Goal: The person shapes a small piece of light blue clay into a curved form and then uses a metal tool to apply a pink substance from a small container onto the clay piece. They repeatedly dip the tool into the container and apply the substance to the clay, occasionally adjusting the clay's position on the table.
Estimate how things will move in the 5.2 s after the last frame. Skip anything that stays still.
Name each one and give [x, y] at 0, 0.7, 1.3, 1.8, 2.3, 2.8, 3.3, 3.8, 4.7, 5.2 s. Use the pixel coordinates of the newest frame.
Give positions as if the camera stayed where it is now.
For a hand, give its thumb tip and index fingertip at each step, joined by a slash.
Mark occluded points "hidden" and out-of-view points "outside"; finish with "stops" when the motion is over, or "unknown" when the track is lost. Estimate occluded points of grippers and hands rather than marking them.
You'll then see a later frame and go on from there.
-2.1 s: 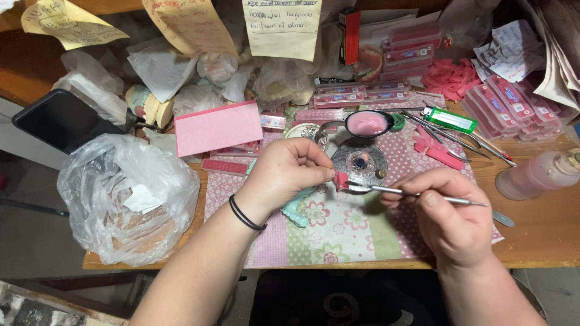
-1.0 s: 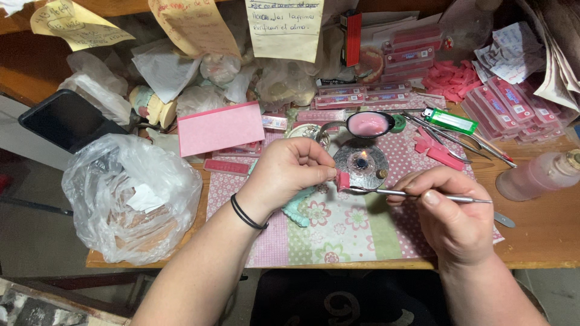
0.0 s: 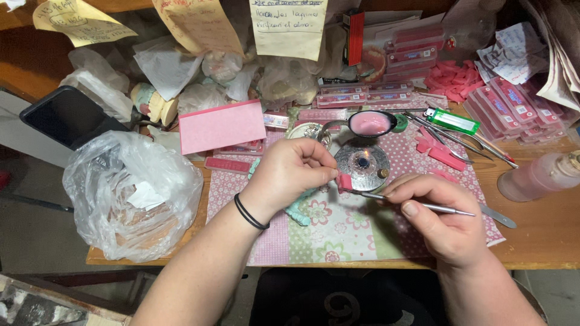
metal wax spatula: [415, 203] [449, 157] [421, 170] [407, 176] [407, 177] [412, 174] [411, 188] [411, 213] [459, 172] [458, 164]
left hand: [336, 174]/[333, 169] [337, 171]/[333, 166] [335, 165]/[338, 154] [335, 164]/[335, 157] [335, 164]/[334, 154] [336, 165]/[337, 155] stops
right hand: [406, 206]/[394, 201] [447, 149]/[436, 143] [429, 184]/[424, 176] [407, 189]/[416, 178] [420, 190]/[422, 182] [430, 197]/[433, 186] [408, 185]/[398, 162] [407, 215]/[394, 203] [442, 168]/[435, 151] [447, 161]/[435, 150]

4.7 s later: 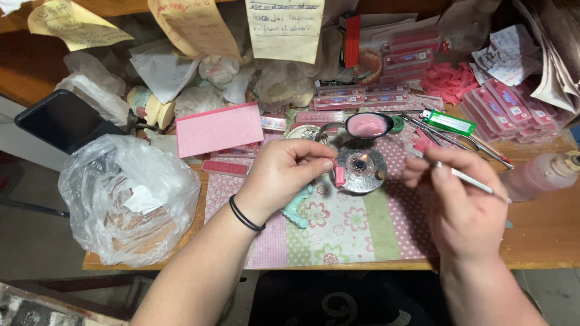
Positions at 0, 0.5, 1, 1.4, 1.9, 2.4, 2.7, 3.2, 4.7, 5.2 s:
small pink wax block: [340, 176] [340, 174] [342, 174] [344, 177] [344, 177] [288, 186] [300, 185] [298, 189] [297, 210] [302, 222]
metal wax spatula: [453, 172] [452, 164] [412, 179] [409, 181] [413, 183] [419, 190] stops
left hand: [331, 164]/[336, 155] [333, 164]/[336, 155] [332, 163]/[335, 155] [334, 168]/[336, 160] [334, 167]/[336, 160] [278, 173]/[300, 170] [275, 190]/[282, 188] [288, 202]/[284, 202] [301, 233]/[304, 183] [306, 235]/[304, 215]
right hand: [437, 168]/[431, 152] [442, 161]/[431, 150] [422, 190]/[422, 181] [411, 192]/[417, 176] [403, 193]/[418, 171] [409, 191]/[420, 174] [393, 208]/[395, 199] [374, 222]/[377, 212] [312, 238]/[315, 211] [325, 230]/[314, 216]

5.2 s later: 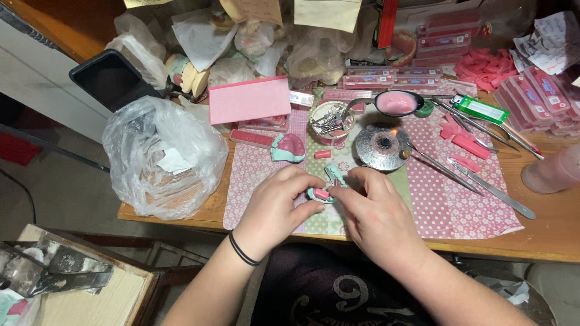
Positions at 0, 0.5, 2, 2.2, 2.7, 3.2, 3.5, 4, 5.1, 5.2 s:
small pink wax block: [321, 194] [328, 200] [350, 174] [350, 171] [346, 168] [344, 168] [342, 168] [343, 171] [302, 196] [289, 200]
light blue horseshoe-shaped lower dental model: [326, 187] [332, 190] [356, 160] [354, 159] [348, 158] [340, 155] [339, 154] [341, 158] [309, 185] [296, 188]
plastic alcohol torch bottle: [553, 172] [553, 172] [485, 186] [404, 197] [378, 202] [376, 196] [384, 189] [432, 178] [553, 169] [553, 169]
left hand: [324, 207]/[323, 187] [331, 216]/[325, 197] [362, 197]/[349, 132] [360, 196]/[346, 133] [353, 194]/[340, 132] [355, 188]/[332, 128] [346, 187]/[334, 127] [352, 190]/[332, 127] [303, 213]/[308, 149] [286, 218]/[296, 152]
right hand: [342, 204]/[333, 190] [340, 206]/[341, 193] [456, 194]/[522, 164] [382, 222]/[421, 176] [361, 230]/[391, 180] [360, 229]/[380, 174] [367, 217]/[385, 169] [422, 203]/[448, 156] [354, 215]/[351, 158] [326, 210]/[312, 150]

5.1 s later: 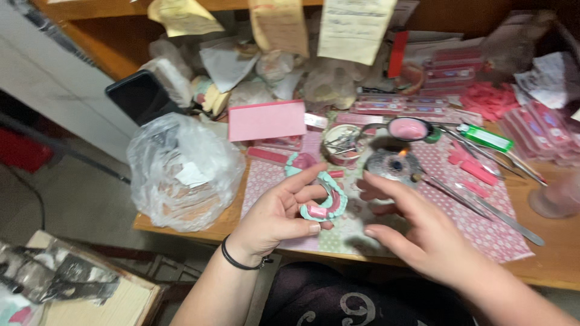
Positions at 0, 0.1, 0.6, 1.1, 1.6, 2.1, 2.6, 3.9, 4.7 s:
small pink wax block: [317, 212] [305, 215] [252, 216] [218, 222] [200, 186] [183, 177] [178, 169] stops
light blue horseshoe-shaped lower dental model: [326, 201] [314, 203] [261, 210] [227, 223] [208, 197] [185, 185] [185, 178] stops
light blue upper dental model with pink palate: [300, 164] [300, 164] [300, 164] [300, 164] [300, 164] [300, 164] [300, 164] [382, 210] [383, 209]
left hand: [320, 228]/[326, 167] [304, 232]/[314, 169] [241, 231]/[249, 169] [203, 244]/[201, 188] [134, 199]/[126, 191] [161, 206]/[153, 177] [164, 204]/[143, 176] [388, 232]/[393, 174] [389, 232]/[385, 183]
right hand: [369, 232]/[367, 177] [342, 226]/[331, 167] [280, 221]/[268, 181] [247, 231]/[234, 200] [220, 215]/[214, 196] [197, 198]/[194, 183] [206, 204]/[198, 192] [418, 215]/[412, 209] [411, 217]/[411, 210]

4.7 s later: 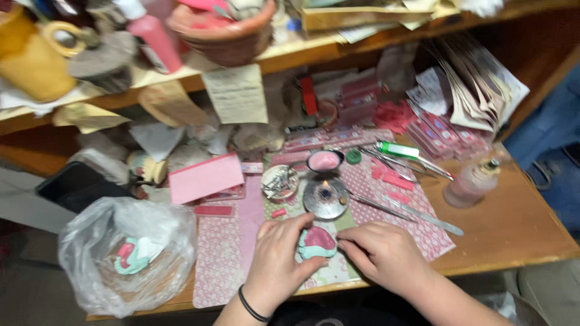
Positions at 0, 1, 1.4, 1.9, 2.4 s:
light blue upper dental model with pink palate: [317, 243] [301, 251] stops
long pink wax stick: [201, 5] [201, 5] [195, 1] outside outside
left hand: [327, 263]/[312, 218] [283, 229]/[275, 215] [271, 219]/[266, 216] stops
right hand: [339, 245]/[339, 238] [262, 113]/[260, 95] outside outside outside

